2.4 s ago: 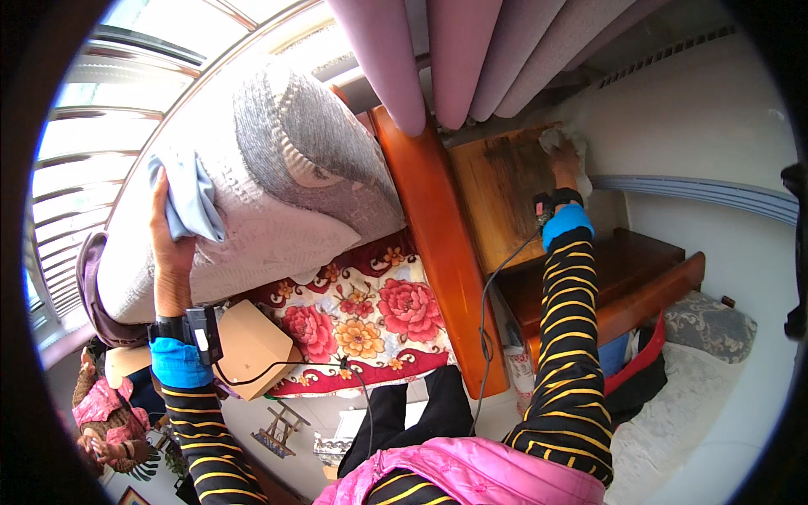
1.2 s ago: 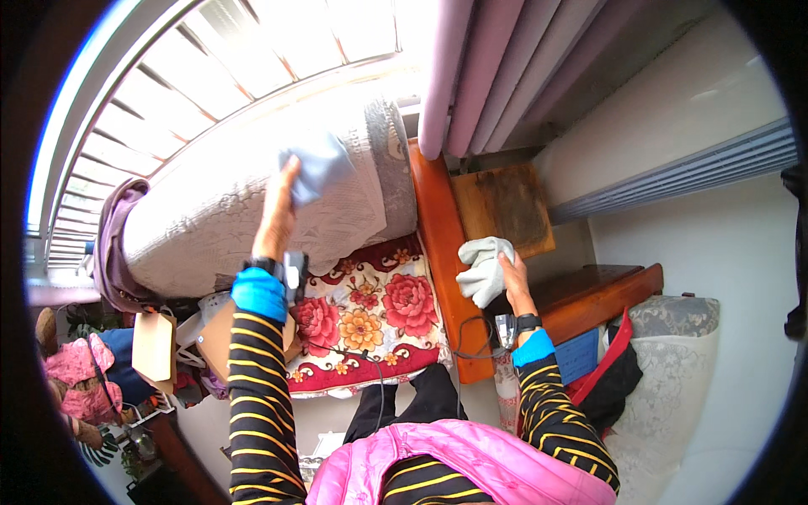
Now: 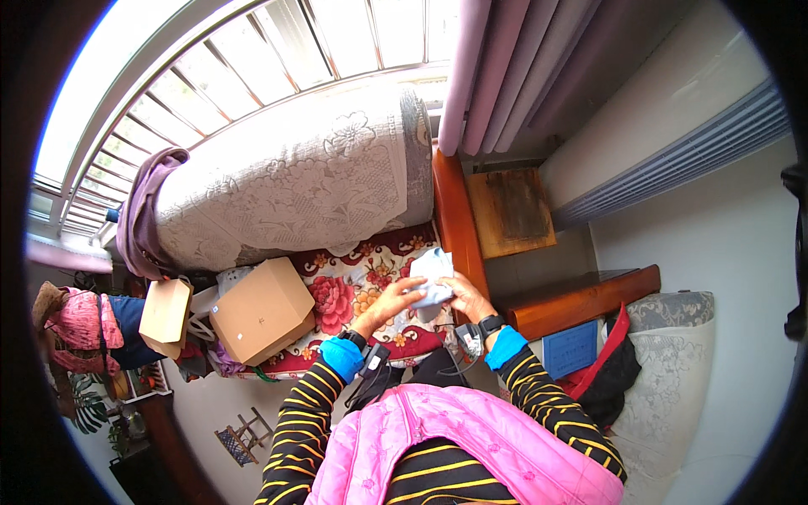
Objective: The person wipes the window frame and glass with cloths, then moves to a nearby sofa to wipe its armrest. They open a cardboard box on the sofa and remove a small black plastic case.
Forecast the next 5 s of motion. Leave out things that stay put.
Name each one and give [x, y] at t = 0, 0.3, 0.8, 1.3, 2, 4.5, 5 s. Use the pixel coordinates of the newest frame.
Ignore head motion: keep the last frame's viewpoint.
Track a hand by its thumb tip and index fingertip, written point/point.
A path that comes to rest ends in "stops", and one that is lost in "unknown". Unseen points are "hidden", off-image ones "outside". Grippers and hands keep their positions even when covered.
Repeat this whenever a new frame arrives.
light blue cloth: [432, 274] [470, 234] [453, 263] stops
pale gray-green cloth: [429, 307] [489, 204] [457, 225] stops
left hand: [423, 294]/[426, 283] [377, 291]/[383, 285] [350, 325]/[358, 321] [318, 310]/[327, 303] [177, 289]/[189, 275] unknown
right hand: [437, 278]/[431, 268] [474, 239]/[475, 220] [457, 259]/[455, 244] [476, 271]/[470, 279] [536, 198]/[520, 195] unknown

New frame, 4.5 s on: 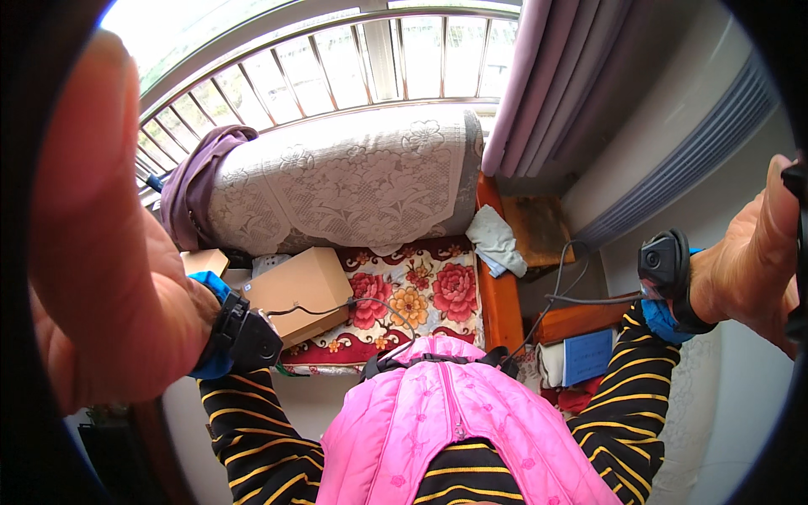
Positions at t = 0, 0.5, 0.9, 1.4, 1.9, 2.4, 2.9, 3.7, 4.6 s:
large cardboard box: [300, 297] [300, 297] [300, 297] [300, 297] [300, 297] [300, 297] [300, 297] [305, 309] [319, 302]

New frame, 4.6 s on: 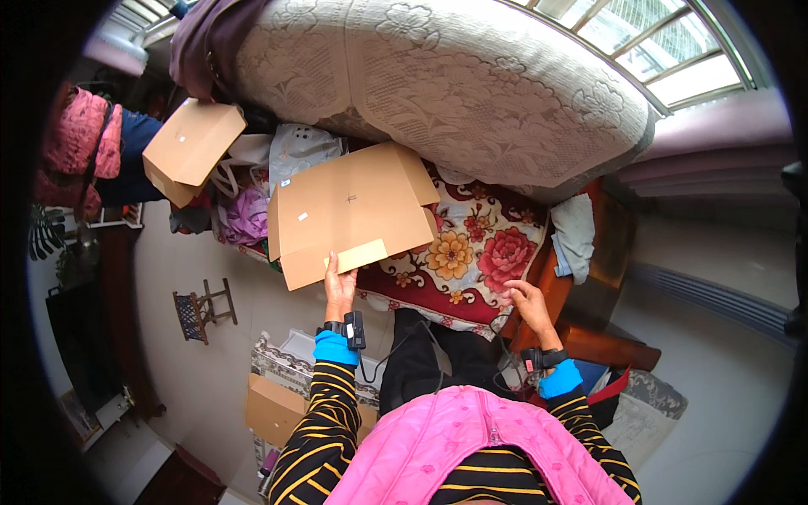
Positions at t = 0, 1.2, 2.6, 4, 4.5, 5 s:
large cardboard box: [352, 215] [341, 193] [377, 235] [450, 233] stops
left hand: [330, 252]/[336, 250] [301, 225]/[301, 223] [365, 302]/[367, 299] [443, 260]/[459, 251] [443, 259]/[453, 252] [435, 260]/[449, 252]
right hand: [511, 290]/[504, 285] [508, 295]/[501, 291] [503, 312]/[497, 306] [473, 272]/[478, 260] [461, 261]/[473, 259] [460, 254]/[475, 255]

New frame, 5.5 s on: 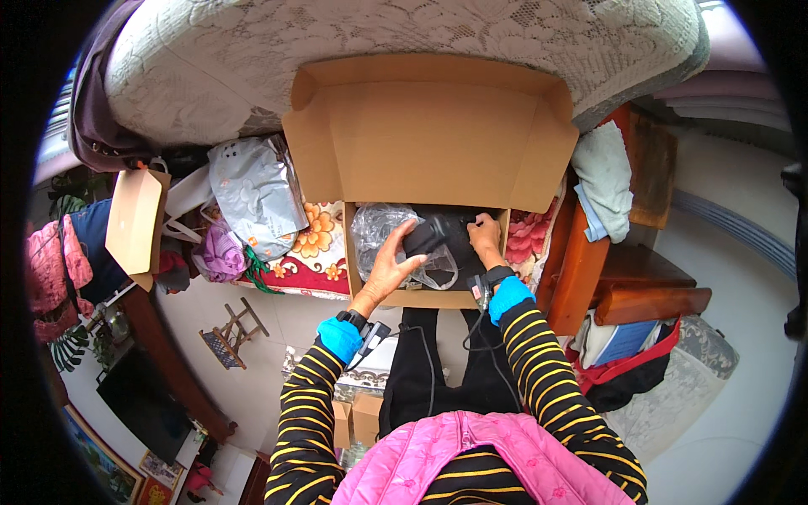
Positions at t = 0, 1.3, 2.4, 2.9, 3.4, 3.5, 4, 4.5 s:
black plastic case: [424, 237] [399, 282] [409, 363] [424, 413] [453, 436] [446, 417] [437, 362] outside
small black plastic cap: [477, 223] [449, 308] [384, 416] [376, 444] [392, 409] [395, 401] [412, 360] [391, 482]
left hand: [422, 258]/[413, 227] [378, 307]/[414, 286] [363, 390]/[431, 387] [358, 443]/[448, 434] [455, 464]/[460, 435] [449, 440]/[458, 409] [409, 368]/[405, 333] outside
right hand: [467, 224]/[472, 220] [447, 299]/[445, 293] [512, 388]/[493, 347] [479, 473]/[457, 428] outside/[458, 454] [492, 496]/[462, 432] [455, 455]/[508, 467] outside

